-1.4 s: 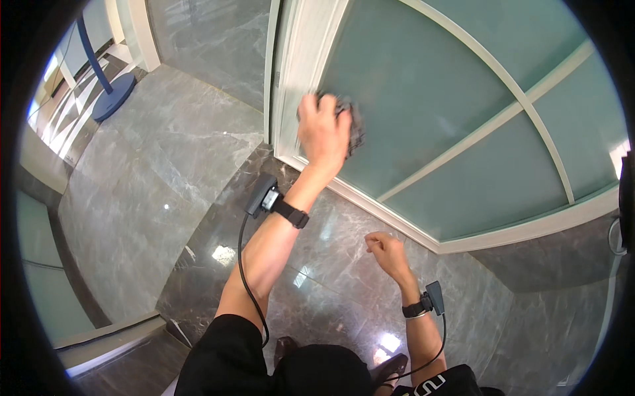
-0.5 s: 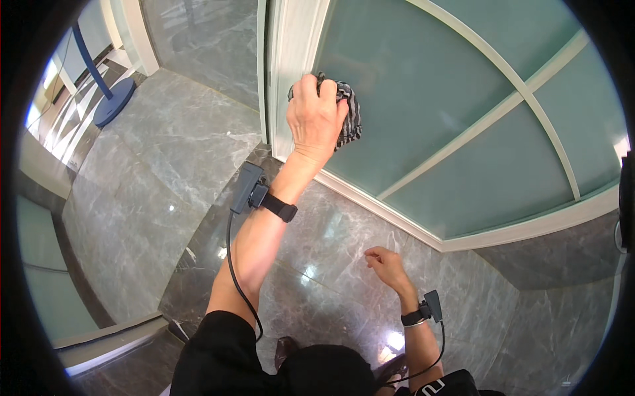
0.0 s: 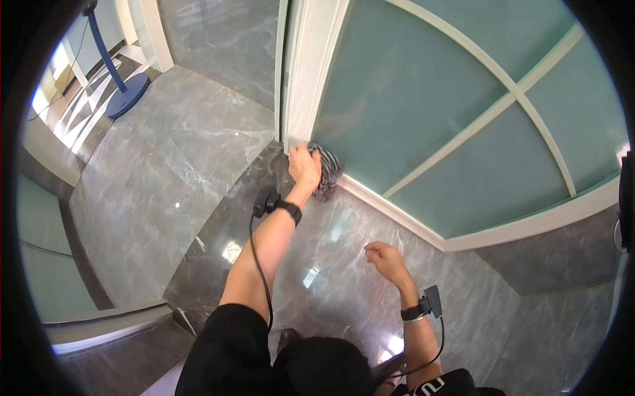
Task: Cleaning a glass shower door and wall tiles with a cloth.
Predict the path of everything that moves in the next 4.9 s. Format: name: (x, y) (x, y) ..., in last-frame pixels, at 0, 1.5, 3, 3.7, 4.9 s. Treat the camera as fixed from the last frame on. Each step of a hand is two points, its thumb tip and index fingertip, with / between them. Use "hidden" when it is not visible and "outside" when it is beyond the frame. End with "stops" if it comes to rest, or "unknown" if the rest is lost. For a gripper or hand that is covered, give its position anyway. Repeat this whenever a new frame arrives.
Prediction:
black and gray striped cloth: (324, 168) (389, 157) (391, 182) (408, 171) (402, 170)
left hand: (318, 146)/(308, 142) (405, 170)/(395, 148) (375, 196)/(376, 181) (392, 179)/(394, 171) (402, 162)/(402, 166)
right hand: (369, 252)/(366, 247) (402, 265)/(400, 263) (402, 196)/(406, 173) (412, 186)/(425, 162) (433, 146)/(426, 168)

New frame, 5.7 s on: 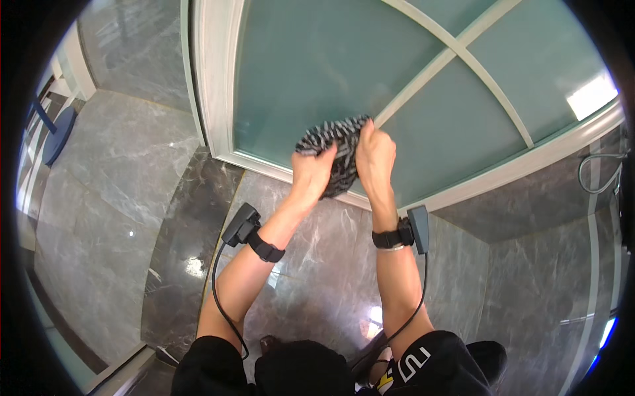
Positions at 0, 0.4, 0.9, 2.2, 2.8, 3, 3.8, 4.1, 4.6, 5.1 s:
black and gray striped cloth: (335, 150) (305, 165) (299, 158) (281, 157) (279, 156) (291, 143) (295, 105) (245, 81) (244, 169) (348, 213)
left hand: (334, 144)/(332, 143) (300, 156)/(299, 153) (294, 154)/(294, 152) (280, 157)/(279, 152) (271, 149)/(277, 150) (274, 145)/(263, 134) (302, 127)/(294, 112) (256, 120)/(249, 104) (256, 190)/(260, 185) (353, 226)/(352, 218)
right hand: (366, 120)/(361, 143) (330, 129)/(328, 149) (325, 126)/(322, 147) (298, 118)/(302, 140) (298, 117)/(300, 138) (331, 104)/(322, 124) (316, 118)/(307, 102) (262, 100)/(252, 75) (254, 178)/(245, 161) (362, 214)/(358, 202)

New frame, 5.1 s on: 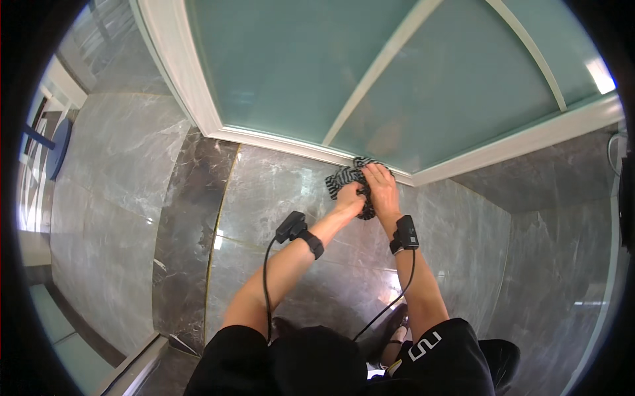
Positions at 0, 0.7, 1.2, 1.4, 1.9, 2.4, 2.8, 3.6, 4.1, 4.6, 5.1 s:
black and gray striped cloth: (355, 181) (295, 158) (369, 193) (351, 194) (334, 165) (326, 175) (384, 173) (329, 158) (397, 154) (397, 142) (396, 141)
left hand: (361, 195)/(361, 186) (298, 166)/(292, 159) (345, 185)/(343, 178) (337, 184)/(337, 178) (316, 159)/(327, 166) (310, 172)/(319, 173) (352, 152)/(369, 159) (276, 172)/(286, 175) (312, 173)/(319, 175) (315, 182)/(322, 183) (316, 185)/(324, 186)
right hand: (371, 182)/(365, 169) (308, 151)/(310, 152) (390, 176)/(390, 177) (373, 172)/(373, 175) (356, 134)/(351, 139) (343, 156)/(353, 154) (378, 167)/(396, 145) (336, 166)/(321, 151) (406, 151)/(416, 111) (407, 146)/(420, 106) (405, 147)/(420, 107)

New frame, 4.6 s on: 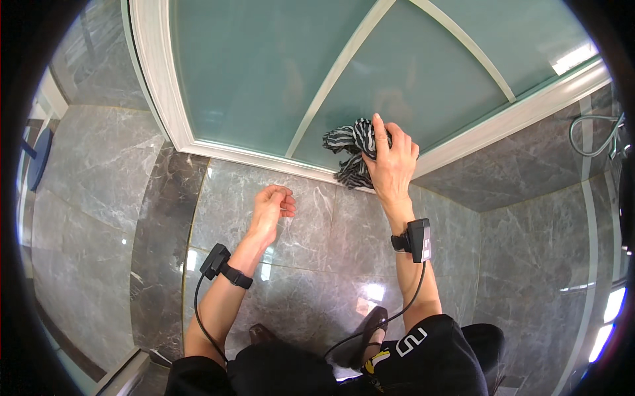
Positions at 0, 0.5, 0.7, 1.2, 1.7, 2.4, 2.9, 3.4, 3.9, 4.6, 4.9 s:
black and gray striped cloth: (357, 148) (356, 148) (355, 148) (400, 91) (303, 192) (343, 193) (356, 208) (397, 170) (361, 219) (322, 211) (314, 207)
left hand: (282, 192)/(289, 193) (284, 195)/(291, 196) (286, 193)/(293, 194) (296, 188)/(304, 190) (272, 194)/(278, 196) (272, 198)/(276, 200) (288, 208)/(294, 211) (295, 214)/(301, 217) (331, 204)/(335, 209) (313, 175)/(325, 171) (325, 152)/(341, 142)
right hand: (367, 152)/(376, 113) (366, 154)/(376, 114) (367, 153)/(375, 115) (407, 93)/(422, 75) (300, 188)/(294, 179) (352, 190)/(346, 178) (371, 199)/(375, 204) (424, 157)/(422, 154) (386, 214)/(381, 205) (345, 221)/(345, 205) (332, 224)/(333, 217)

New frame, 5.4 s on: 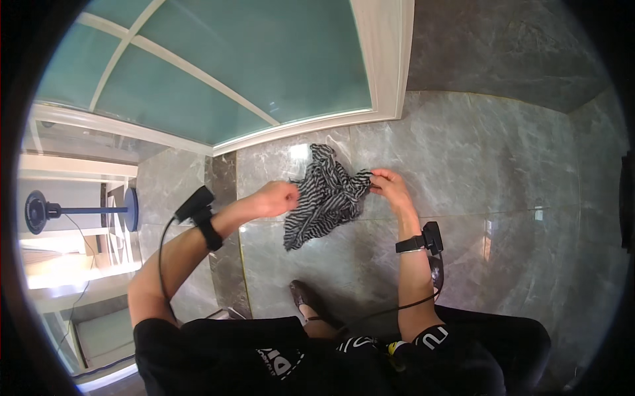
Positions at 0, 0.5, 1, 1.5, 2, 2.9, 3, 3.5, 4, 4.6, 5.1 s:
black and gray striped cloth: (323, 196) (327, 196) (326, 179) (331, 191) (330, 183) (344, 170) (345, 166) (344, 162) (360, 123) (378, 121) (376, 120)
left hand: (294, 205)/(294, 203) (352, 193)/(342, 188) (310, 134)/(311, 144) (349, 165)/(349, 160) (333, 151)/(334, 146) (342, 146)/(343, 140) (343, 144)/(343, 139) (349, 149)/(346, 142) (346, 127)/(345, 121) (368, 132)/(369, 128) (369, 146)/(363, 137)
right hand: (374, 178)/(371, 173) (380, 162)/(377, 159) (370, 149)/(369, 141) (370, 129)/(367, 133) (363, 115)/(355, 121) (379, 100)/(378, 104) (378, 98)/(376, 102) (381, 103)/(376, 110) (386, 65)/(380, 79) (406, 68)/(402, 78) (406, 74)/(403, 82)

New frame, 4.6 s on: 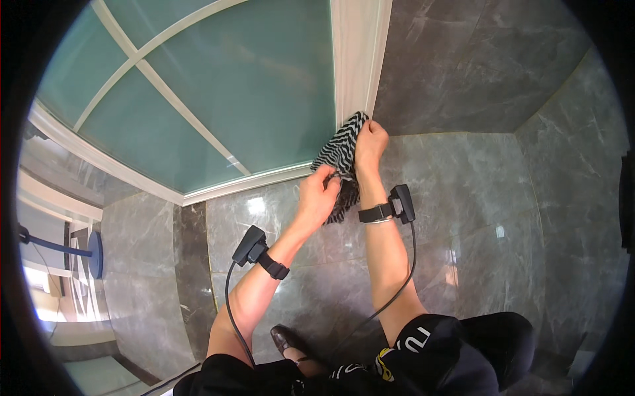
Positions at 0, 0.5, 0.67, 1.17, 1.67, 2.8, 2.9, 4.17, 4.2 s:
black and gray striped cloth: (343, 166) (340, 166) (337, 169) (327, 170) (319, 170) (320, 170) (319, 166) (299, 187) (299, 187)
left hand: (335, 177)/(335, 173) (335, 190)/(329, 183) (326, 191)/(322, 189) (318, 190)/(315, 192) (301, 177)/(297, 187) (305, 179)/(305, 192) (304, 178)/(304, 190) (253, 170)/(270, 160) (253, 171)/(270, 160)
right hand: (366, 117)/(362, 126) (366, 122)/(362, 129) (354, 122)/(351, 128) (337, 124)/(336, 132) (333, 119)/(331, 135) (337, 117)/(334, 132) (336, 115)/(334, 131) (320, 232)/(313, 223) (318, 233)/(311, 223)

